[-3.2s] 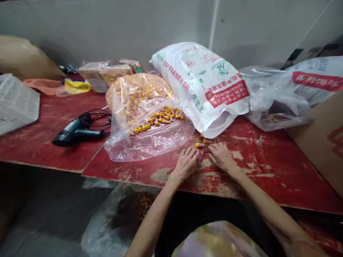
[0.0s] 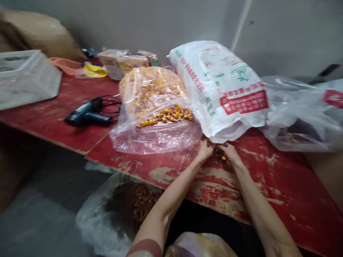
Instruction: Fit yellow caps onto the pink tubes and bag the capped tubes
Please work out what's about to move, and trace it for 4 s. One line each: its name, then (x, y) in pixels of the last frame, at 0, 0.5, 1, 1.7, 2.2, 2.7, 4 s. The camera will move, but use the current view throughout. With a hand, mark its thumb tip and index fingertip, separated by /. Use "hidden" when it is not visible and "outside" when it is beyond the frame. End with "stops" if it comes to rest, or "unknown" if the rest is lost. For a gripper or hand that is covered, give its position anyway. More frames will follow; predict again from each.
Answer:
bunch of yellow-capped tubes: (219, 153) (133, 202) (120, 227) hidden hidden hidden hidden
yellow cap with pink stem: hidden hidden hidden hidden hidden (149, 133) (213, 179)
left hand: (217, 144)/(216, 144) (130, 201)/(131, 193) (116, 211)/(116, 210) (147, 124)/(149, 123) (148, 132)/(152, 131) (155, 134)/(154, 131) (205, 181)/(211, 175)
right hand: (217, 146)/(217, 144) (126, 212)/(131, 199) (111, 226)/(113, 226) (227, 146)/(224, 141) (217, 123)/(219, 118) unknown

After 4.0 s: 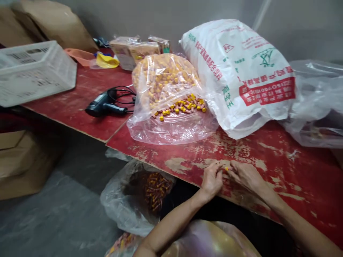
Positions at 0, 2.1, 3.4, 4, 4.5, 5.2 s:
yellow cap with pink stem: hidden (193, 150) (217, 166) (223, 166) (219, 149) (220, 150)
clear plastic tube: hidden hidden (227, 169) (228, 166) (223, 152) (226, 152)
left hand: (219, 171)/(226, 166) (191, 148)/(193, 145) (216, 168)/(217, 165) (214, 169)/(222, 167) (182, 115)/(186, 113) (188, 128)/(184, 124)
right hand: (226, 169)/(229, 173) (244, 117)/(247, 114) (223, 171)/(221, 167) (224, 167)/(227, 171) (226, 153)/(220, 148) unknown

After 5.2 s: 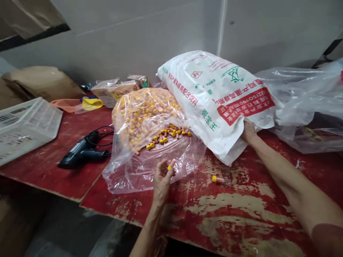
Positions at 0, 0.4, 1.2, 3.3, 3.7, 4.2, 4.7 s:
yellow cap with pink stem: (171, 166) (200, 192) (220, 219) hidden hidden hidden hidden
yellow cap with pink stem: hidden hidden hidden (183, 177) (223, 207) (224, 214) (222, 211)
clear plastic tube: hidden hidden hidden (253, 158) (239, 200) (233, 217) (230, 200)
left hand: (173, 167)/(169, 161) (198, 198)/(197, 189) (220, 227)/(225, 218) (183, 178)/(182, 173) (223, 208)/(219, 204) (220, 224)/(228, 217) (173, 172)/(178, 169)

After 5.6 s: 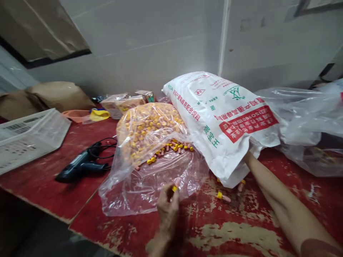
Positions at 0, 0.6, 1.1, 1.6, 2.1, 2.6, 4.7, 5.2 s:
yellow cap with pink stem: (175, 188) (191, 209) (192, 205) (228, 237) (221, 238) (227, 249) (215, 216) (215, 216)
clear plastic tube: hidden hidden hidden (245, 244) (249, 254) (248, 250) (224, 220) (224, 220)
left hand: (176, 187)/(174, 184) (191, 211)/(193, 214) (191, 210)/(190, 205) (224, 242)/(222, 230) (218, 249)/(214, 233) outside/(220, 245) (179, 151)/(183, 151) (166, 165)/(169, 161)

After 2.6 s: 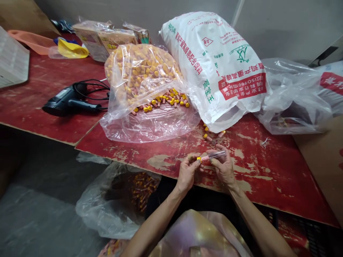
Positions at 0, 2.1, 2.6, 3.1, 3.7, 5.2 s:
yellow cap with pink stem: (203, 158) (199, 144) stops
yellow cap with pink stem: hidden hidden hidden (188, 147) (203, 158) (200, 158)
clear plastic tube: (216, 155) (204, 146) stops
clear plastic tube: hidden hidden hidden hidden (213, 161) (205, 160)
left hand: (202, 160)/(199, 157) (174, 104)/(178, 105) (162, 112)/(165, 109) (187, 146)/(185, 143) (203, 157)/(200, 153) (147, 114)/(149, 115)
right hand: (212, 160)/(217, 151) (226, 117)/(223, 115) unknown

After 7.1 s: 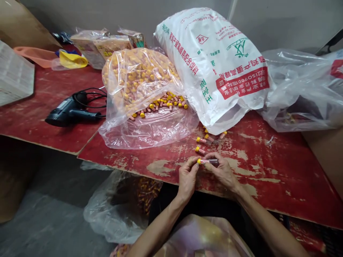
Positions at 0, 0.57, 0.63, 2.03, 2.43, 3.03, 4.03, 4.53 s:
yellow cap with pink stem: (203, 161) hidden hidden (196, 153) stops
yellow cap with pink stem: hidden hidden hidden (201, 165) (197, 164) (204, 166) (190, 172) (181, 176)
clear plastic tube: (212, 161) hidden hidden (201, 154) (201, 154) (201, 154) (201, 154) hidden
clear plastic tube: hidden hidden hidden hidden hidden (218, 164) (194, 177) (187, 183)
left hand: (201, 164)/(200, 159) (172, 148)/(176, 145) (160, 136)/(163, 135) (198, 168)/(202, 163) (195, 166)/(196, 162) (203, 169)/(199, 165) (194, 169)/(195, 164) (185, 171)/(183, 168)
right hand: (204, 163)/(205, 161) (200, 167)/(199, 168) (200, 169)/(198, 168) unknown

